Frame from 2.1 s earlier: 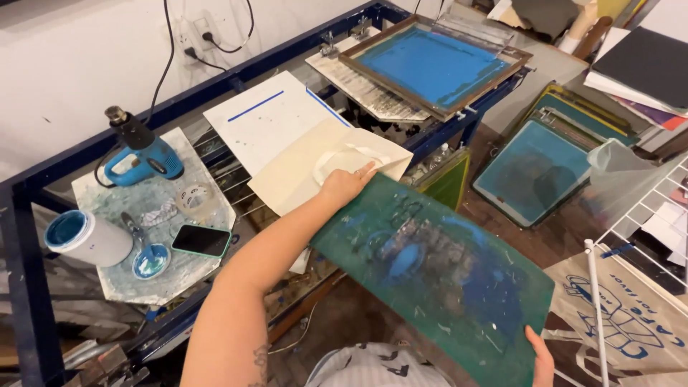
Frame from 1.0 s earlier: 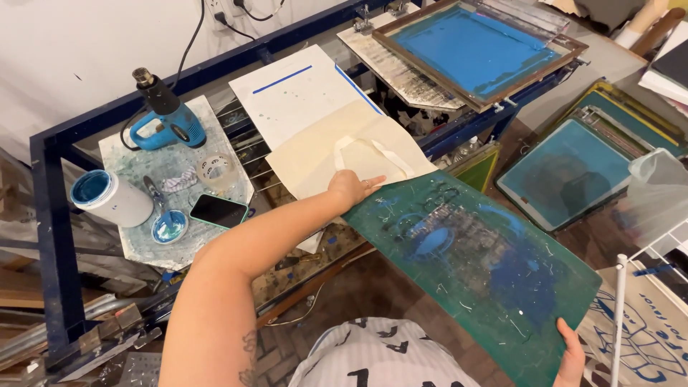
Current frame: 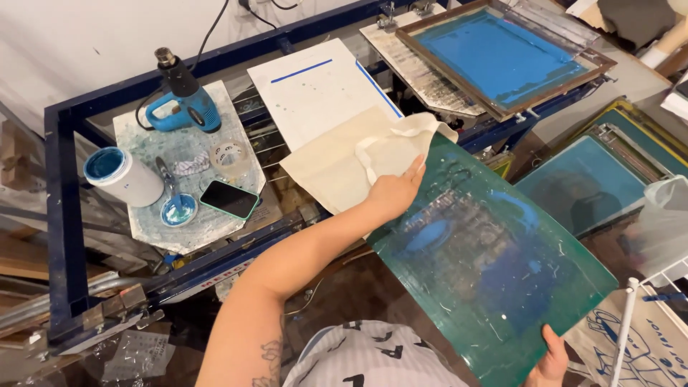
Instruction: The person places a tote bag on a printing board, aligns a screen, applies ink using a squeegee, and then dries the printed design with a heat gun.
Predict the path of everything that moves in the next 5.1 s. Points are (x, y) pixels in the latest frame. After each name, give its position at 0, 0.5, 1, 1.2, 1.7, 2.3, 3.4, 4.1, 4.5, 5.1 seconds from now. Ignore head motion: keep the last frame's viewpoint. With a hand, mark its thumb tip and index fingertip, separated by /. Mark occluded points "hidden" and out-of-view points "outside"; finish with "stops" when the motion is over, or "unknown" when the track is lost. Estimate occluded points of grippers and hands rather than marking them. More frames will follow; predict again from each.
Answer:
cream canvas tote bag: (355, 161) (377, 175) (403, 185) (399, 172) (376, 139) (329, 84) (325, 113) stops
green ink-stained cutting mat: (484, 253) (495, 273) (488, 263) (483, 244) (454, 190) (366, 153) (360, 171) (362, 181) (357, 175) (360, 168)
left hand: (392, 189)/(423, 168) (419, 210)/(448, 197) (449, 238)/(481, 219) (450, 232)/(475, 211) (414, 195)/(430, 176) (426, 186)/(437, 178) (277, 134)/(270, 141) (260, 120)/(260, 125) (263, 110)/(261, 113) (265, 114)/(252, 113)
right hand: (550, 327)/(532, 311) (547, 324)/(538, 314) (492, 273)/(498, 253) (471, 252)/(474, 232) (433, 202)/(441, 185) (367, 149)/(371, 170) (368, 99)/(374, 95) (361, 93)/(364, 93) (363, 88)/(364, 91) (362, 83)/(357, 79)

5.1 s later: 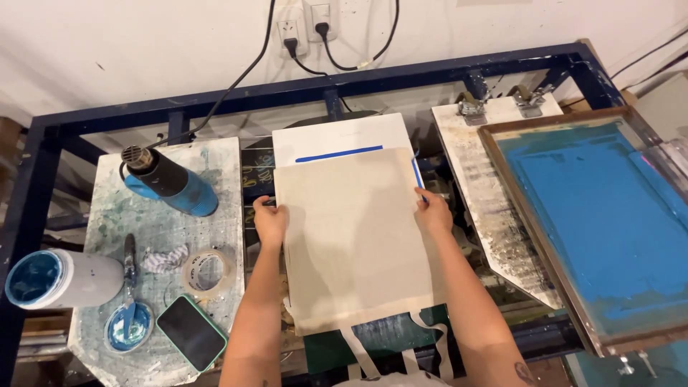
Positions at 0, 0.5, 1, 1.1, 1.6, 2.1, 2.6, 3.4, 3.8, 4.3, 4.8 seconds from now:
left hand: (280, 208)/(266, 199) (279, 204)/(254, 198) (279, 206)/(260, 200) (281, 207)/(263, 200) (342, 187)/(335, 164) (295, 201)/(288, 182) (297, 229)/(285, 207) (293, 293)/(289, 268) (289, 302)/(285, 274) stops
right hand: (418, 201)/(414, 190) (416, 200)/(416, 189) (415, 201)/(414, 193) (414, 202)/(412, 194) (377, 173)/(380, 154) (298, 196)/(295, 174) (350, 173)/(370, 156) (339, 218)/(354, 198) (366, 239)/(386, 217) (293, 285)/(306, 252) (388, 222)/(407, 198)

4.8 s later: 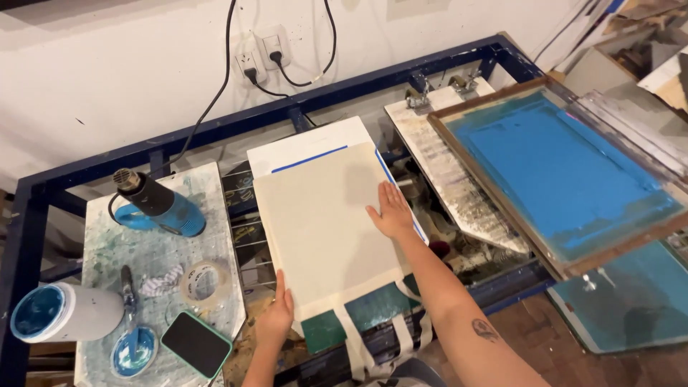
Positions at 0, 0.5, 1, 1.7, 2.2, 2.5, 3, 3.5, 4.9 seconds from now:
wood-framed screen with blue ink: (559, 170) (559, 170) (559, 170) (559, 170) (559, 170) (559, 170) (558, 173) (571, 168) (357, 210)
metal-handled squeegee: (632, 131) (632, 131) (632, 131) (632, 131) (632, 131) (632, 131) (595, 132) (618, 126) (500, 210)
left hand: (291, 294)/(280, 270) (292, 295)/(279, 273) (292, 290)/(281, 268) (293, 295)/(285, 273) (406, 324)/(414, 313) (440, 313)/(452, 296) (515, 234)/(493, 220) (522, 202)/(503, 209) (260, 301)/(264, 287)
right hand: (367, 205)/(381, 182) (353, 168)/(369, 144) (375, 203)/(380, 177) (419, 284)/(414, 267) (547, 344)/(527, 333) outside (648, 123)/(661, 129) (681, 102)/(669, 126) (491, 217)/(477, 211)

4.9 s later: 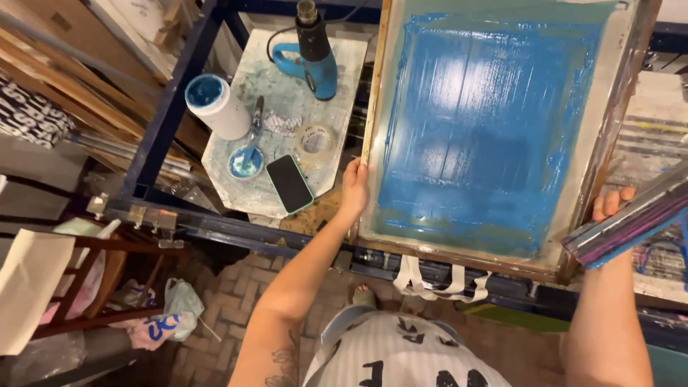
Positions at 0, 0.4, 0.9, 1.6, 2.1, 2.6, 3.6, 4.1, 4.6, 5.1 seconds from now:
wood-framed screen with blue ink: (489, 134) (480, 143) (462, 159) (464, 155) (460, 162) (457, 160) (455, 165) (468, 147) stops
metal-handled squeegee: (634, 220) (655, 194) (593, 181) (615, 96) (487, 62) (478, 74) (474, 77) (474, 81) (472, 105) (467, 157)
left hand: (363, 163)/(366, 157) (369, 162)/(370, 159) (365, 170)/(367, 171) (446, 288)/(444, 244) (445, 269)/(445, 250) (440, 262)/(446, 247) (442, 258)/(443, 250) (441, 80)/(437, 69) (431, 97)/(428, 97) (425, 144)/(421, 146)
right hand: (636, 209)/(626, 194) (641, 200)/(606, 200) (609, 188)/(584, 192) (618, 121)/(604, 113) (487, 75)/(494, 53) (476, 79)/(487, 64) (474, 86)/(503, 80) (482, 86)/(500, 74) (474, 101)/(502, 95) (468, 158)/(495, 150)

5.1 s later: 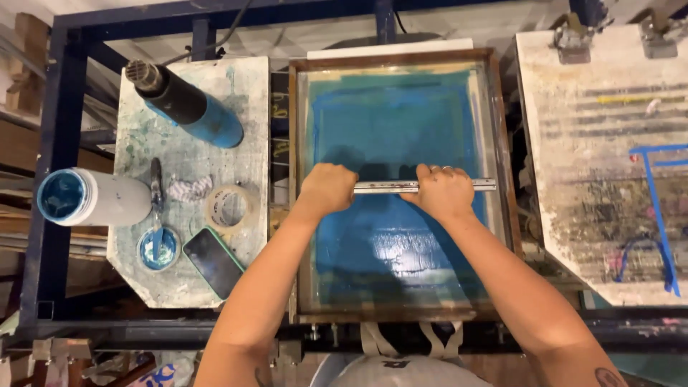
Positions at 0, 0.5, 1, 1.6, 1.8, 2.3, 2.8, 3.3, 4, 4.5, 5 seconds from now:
metal-handled squeegee: (403, 187) (407, 238) (409, 259) (409, 272) (408, 245) (401, 101) (396, 84) (399, 121) (402, 258) (403, 238) (401, 86)
left hand: (346, 195)/(343, 196) (351, 245)/(344, 248) (354, 271)/(347, 266) (353, 281)/(347, 277) (357, 258)/(351, 250) (352, 108)/(349, 107) (344, 96)/(344, 94) (342, 126)/(339, 125) (341, 263)/(341, 262) (350, 242)/(344, 235) (349, 98)/(347, 93)
right hand: (401, 197)/(428, 184) (406, 246)/(432, 237) (409, 269)/(433, 258) (411, 286)/(435, 270) (410, 262)/(432, 238) (407, 113)/(426, 95) (407, 101)/(426, 81) (400, 133)/(432, 118) (406, 265)/(439, 256) (410, 252)/(444, 235) (406, 101)/(435, 83)

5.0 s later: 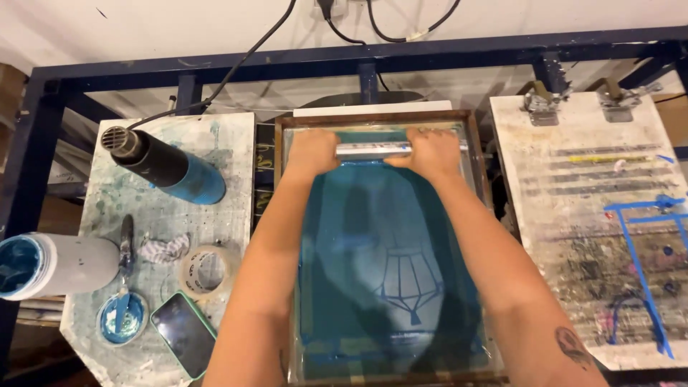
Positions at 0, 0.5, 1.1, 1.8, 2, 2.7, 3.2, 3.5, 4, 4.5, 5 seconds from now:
metal-handled squeegee: (383, 149) (383, 228) (394, 342) (378, 171) (374, 176) (379, 162) (384, 251) (391, 320) (389, 300) (375, 162) (371, 145)
left hand: (332, 160)/(330, 155) (328, 235)/(324, 233) (335, 352)/(330, 343) (326, 172)/(328, 170) (328, 184)/(330, 176) (335, 174)/(326, 166) (335, 264)/(327, 255) (335, 332)/(327, 322) (338, 310)/(323, 300) (331, 169)/(326, 162) (330, 156)/(321, 145)
right hand: (388, 164)/(416, 147) (385, 237)/(419, 226) (399, 355)/(435, 339) (391, 180)/(410, 167) (402, 193)/(404, 178) (378, 182)/(408, 162) (380, 264)/(415, 250) (390, 330)/(425, 318) (388, 315)/(422, 287) (381, 176)/(402, 158) (375, 155)/(394, 136)

